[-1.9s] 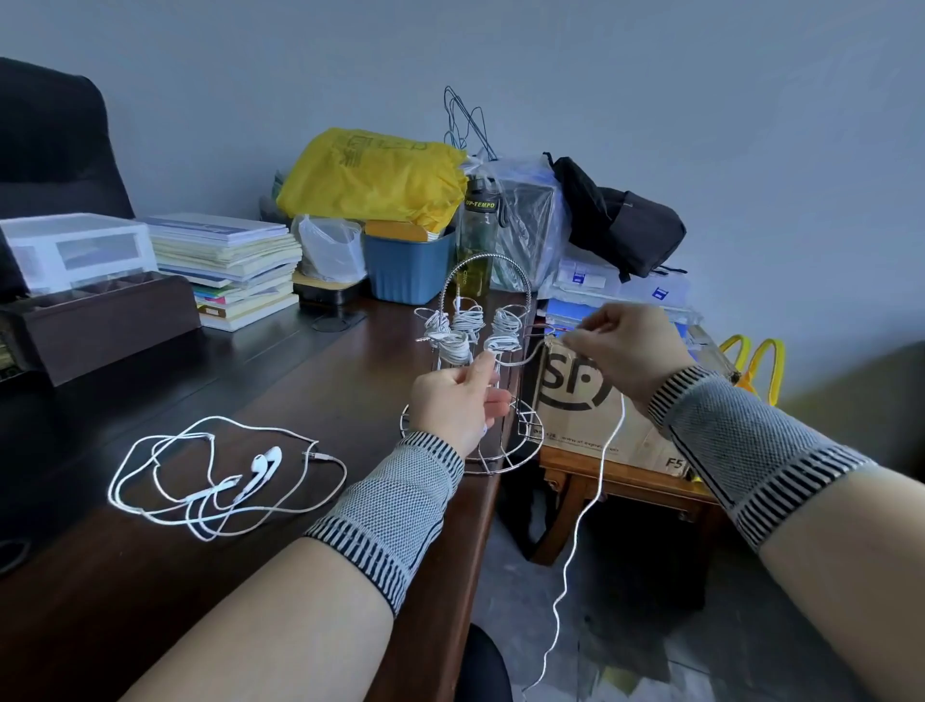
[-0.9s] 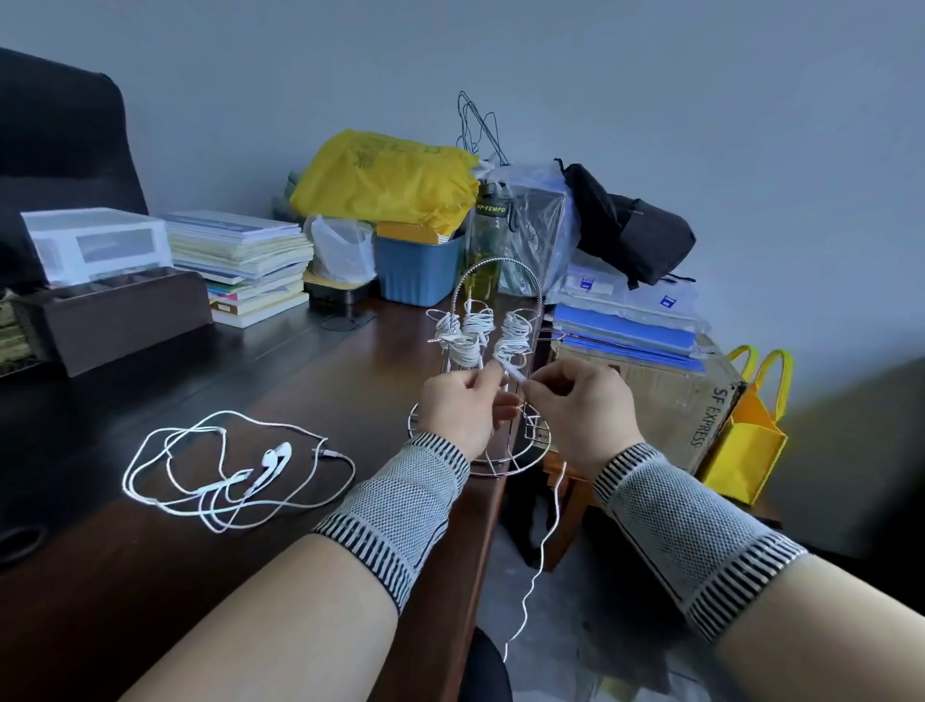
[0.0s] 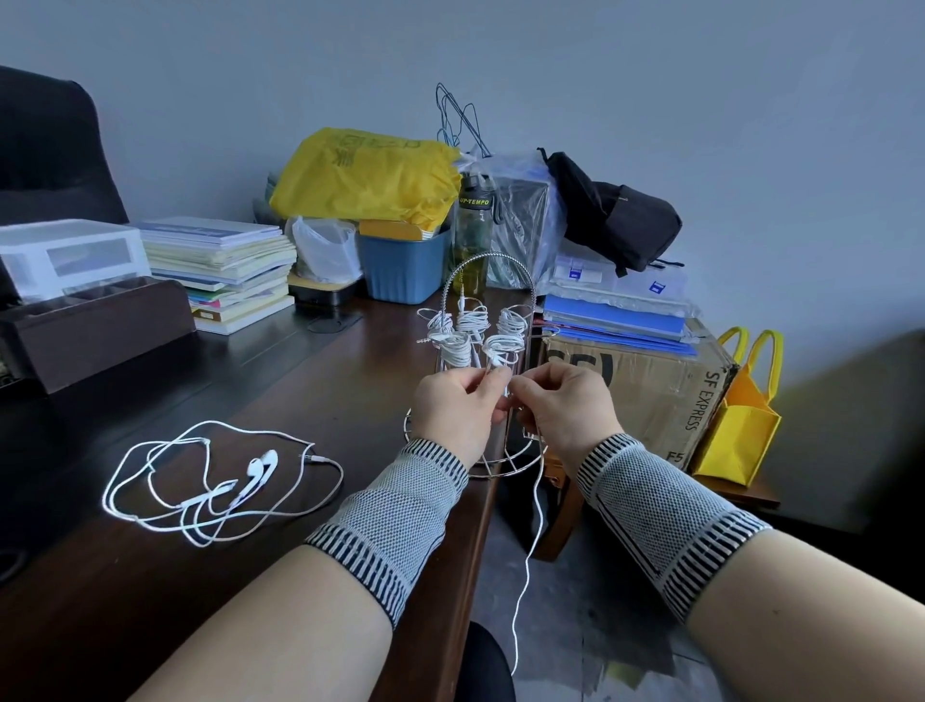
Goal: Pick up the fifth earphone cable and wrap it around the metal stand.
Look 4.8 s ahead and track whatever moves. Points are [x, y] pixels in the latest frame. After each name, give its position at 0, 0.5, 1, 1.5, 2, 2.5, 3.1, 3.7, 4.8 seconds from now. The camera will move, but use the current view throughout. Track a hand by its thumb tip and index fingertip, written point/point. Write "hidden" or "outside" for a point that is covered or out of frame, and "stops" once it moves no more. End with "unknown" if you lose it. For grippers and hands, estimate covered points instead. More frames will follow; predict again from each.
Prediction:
white earphone cable: [502, 356] [510, 377] [511, 348] [542, 437] [504, 355] [505, 361] [510, 357] [551, 452] [509, 355]
left hand: [504, 365]/[511, 385] [493, 363]/[505, 392] [499, 363]/[512, 396] [472, 398]/[492, 422] [497, 366]/[506, 385] [503, 364]/[506, 395] [507, 367]/[509, 404] [487, 378]/[502, 409] [499, 360]/[508, 396]
right hand: [512, 377]/[515, 391] [567, 403]/[575, 422] [493, 311]/[515, 319] [464, 347]/[477, 355] [520, 371]/[521, 383] [528, 375]/[532, 390] [524, 313]/[538, 331] [486, 354]/[487, 363] [581, 337]/[588, 356]

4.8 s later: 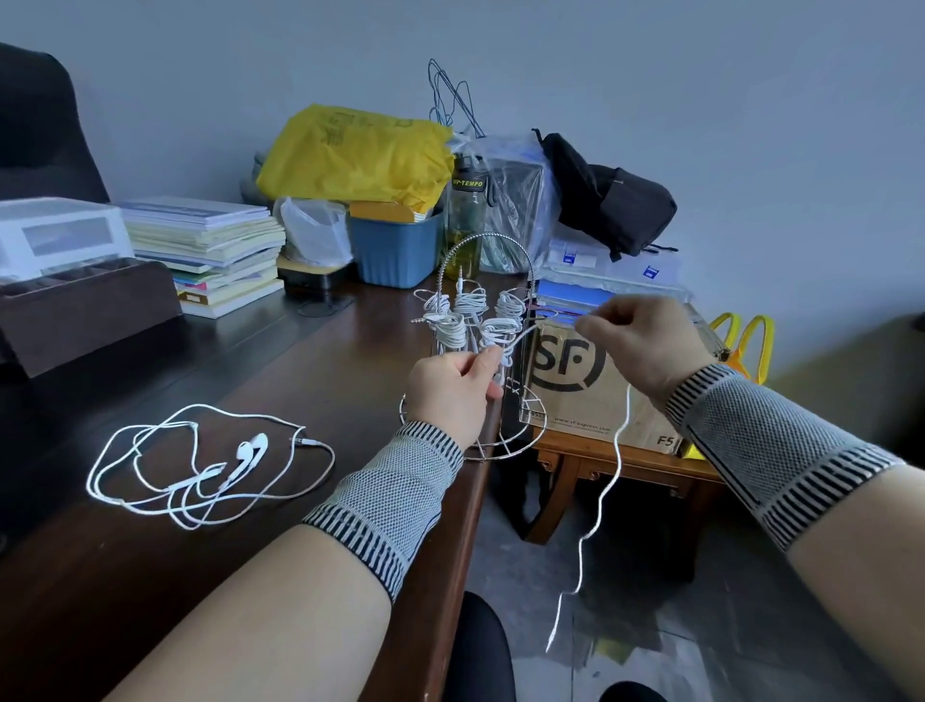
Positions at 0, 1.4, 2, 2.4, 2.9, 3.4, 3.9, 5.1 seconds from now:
left hand: [492, 342]/[501, 379] [487, 342]/[496, 370] [492, 341]/[502, 369] [471, 327]/[490, 367] [473, 333]/[487, 366] [494, 361]/[506, 368] [499, 346]/[508, 370] [493, 350]/[502, 377]
right hand: [576, 319]/[583, 338] [506, 343]/[507, 337] [503, 349]/[503, 358] [506, 353]/[504, 357] [505, 354]/[502, 358] [514, 348]/[519, 359] [589, 340]/[604, 358] [527, 356]/[529, 357]

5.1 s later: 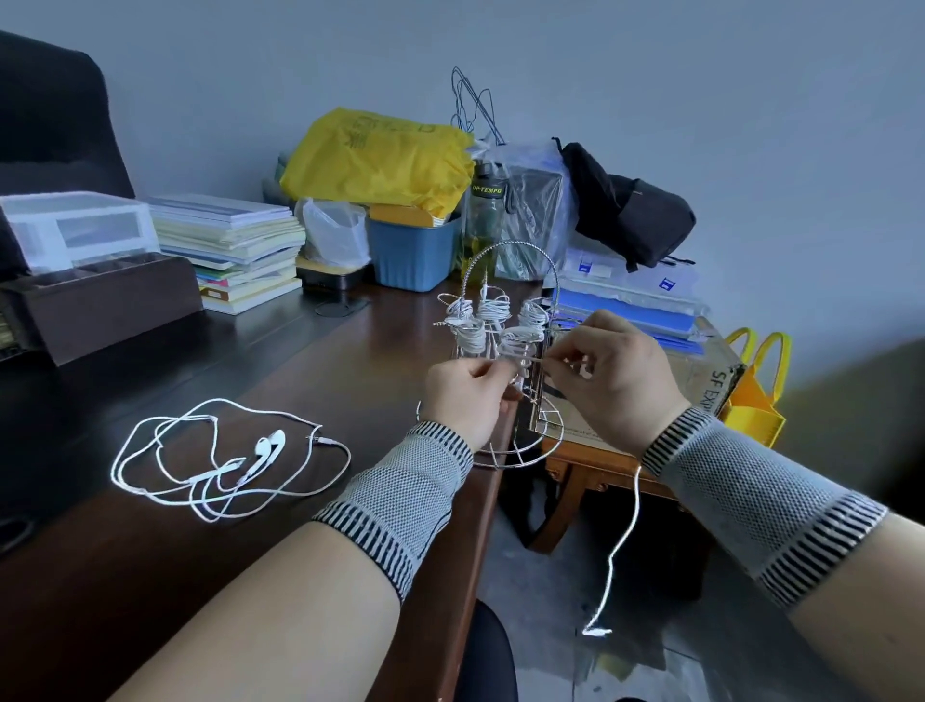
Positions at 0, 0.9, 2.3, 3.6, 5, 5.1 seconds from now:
white earphone cable: [516, 346] [519, 342] [522, 342] [518, 368] [514, 349] [517, 357]
right hand: [546, 363]/[548, 365] [565, 309]/[571, 327] [552, 348]/[548, 356] [475, 317]/[490, 326] [477, 310]/[511, 307] [480, 311]/[510, 316]

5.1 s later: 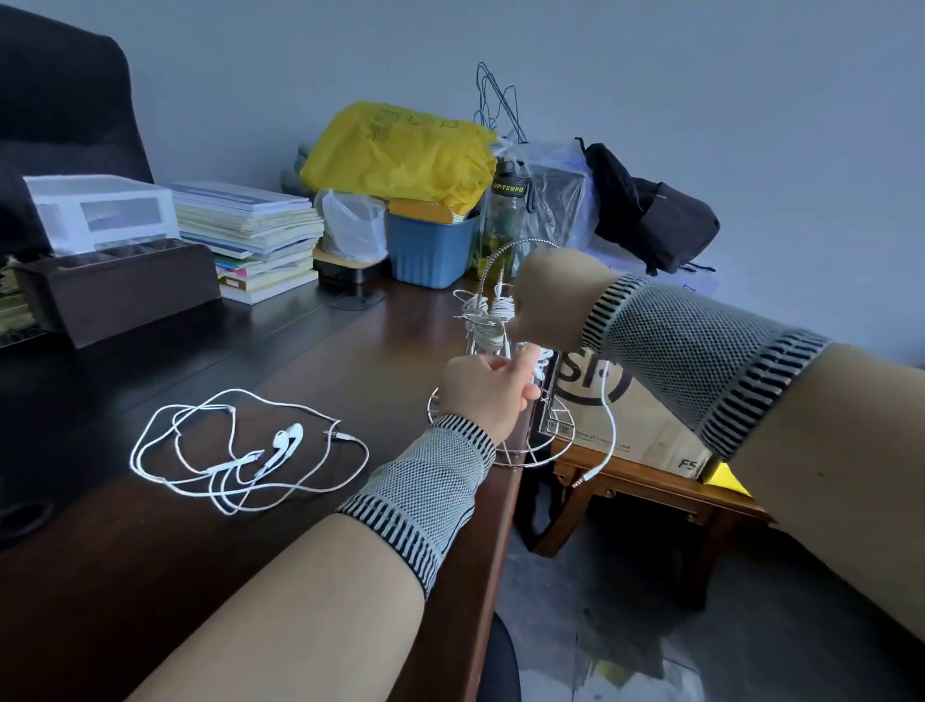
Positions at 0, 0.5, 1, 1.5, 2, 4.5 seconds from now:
white earphone cable: [543, 360] [575, 452] [543, 340] [537, 340] [540, 349] hidden
left hand: [526, 348]/[533, 386] [506, 375]/[523, 400] [540, 343]/[541, 379] [529, 337]/[532, 379] [530, 341]/[534, 384] [495, 358]/[522, 396]
right hand: [508, 312]/[540, 319] [509, 345]/[516, 343] [571, 340]/[571, 351] [600, 321]/[624, 335] [504, 302]/[517, 308] [515, 325]/[522, 336]

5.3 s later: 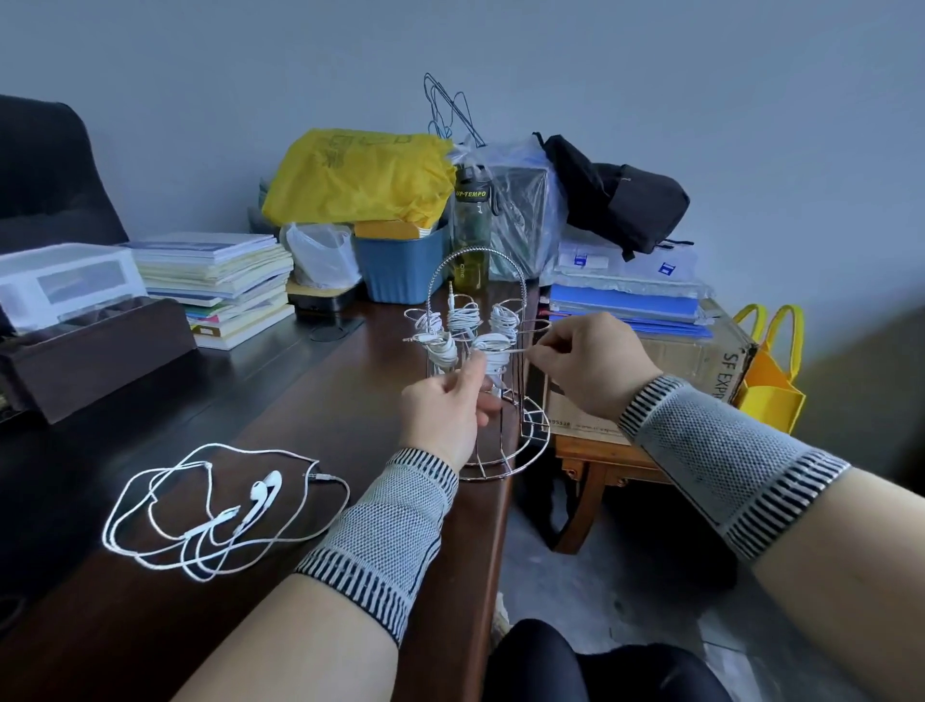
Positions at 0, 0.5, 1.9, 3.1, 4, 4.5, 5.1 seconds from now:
left hand: [480, 349]/[493, 385] [480, 348]/[492, 388] [479, 358]/[497, 385] [477, 370]/[479, 366] [482, 357]/[482, 363] [478, 352]/[478, 357] [478, 347]/[481, 364]
right hand: [530, 342]/[537, 360] [542, 305]/[555, 323] [493, 371]/[502, 376] [493, 362]/[505, 381] [522, 352]/[498, 331] [516, 349]/[499, 339] [512, 348]/[501, 337]

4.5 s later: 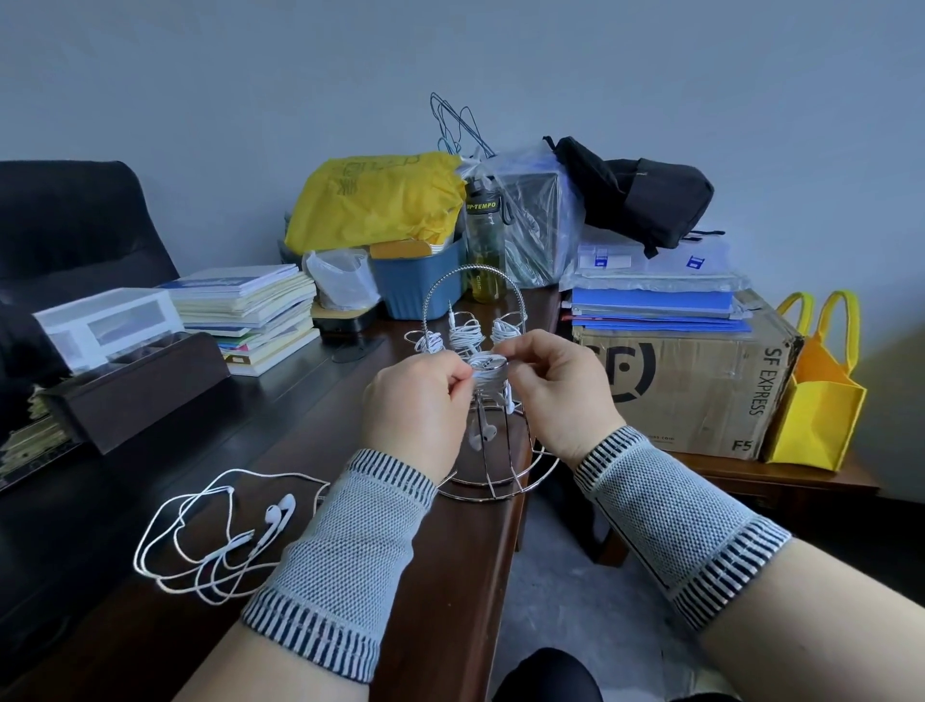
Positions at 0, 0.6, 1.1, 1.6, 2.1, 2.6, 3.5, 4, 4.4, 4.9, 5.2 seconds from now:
left hand: [472, 369]/[474, 374] [473, 364]/[477, 381] [482, 367]/[461, 373] [476, 367]/[462, 366] [473, 369]/[461, 366] [470, 370]/[478, 331] [466, 357]/[480, 333] [463, 357]/[478, 332] [461, 373]/[478, 337] [439, 370]/[456, 344] [455, 376]/[463, 353]
right hand: [513, 363]/[493, 355] [508, 363]/[494, 353] [511, 364]/[498, 361] [500, 344]/[492, 353] [490, 339]/[485, 347] [499, 324]/[495, 343] [504, 350]/[496, 357] [516, 355]/[493, 349] [510, 361]/[492, 355] [508, 372]/[492, 340] [503, 370]/[490, 348]

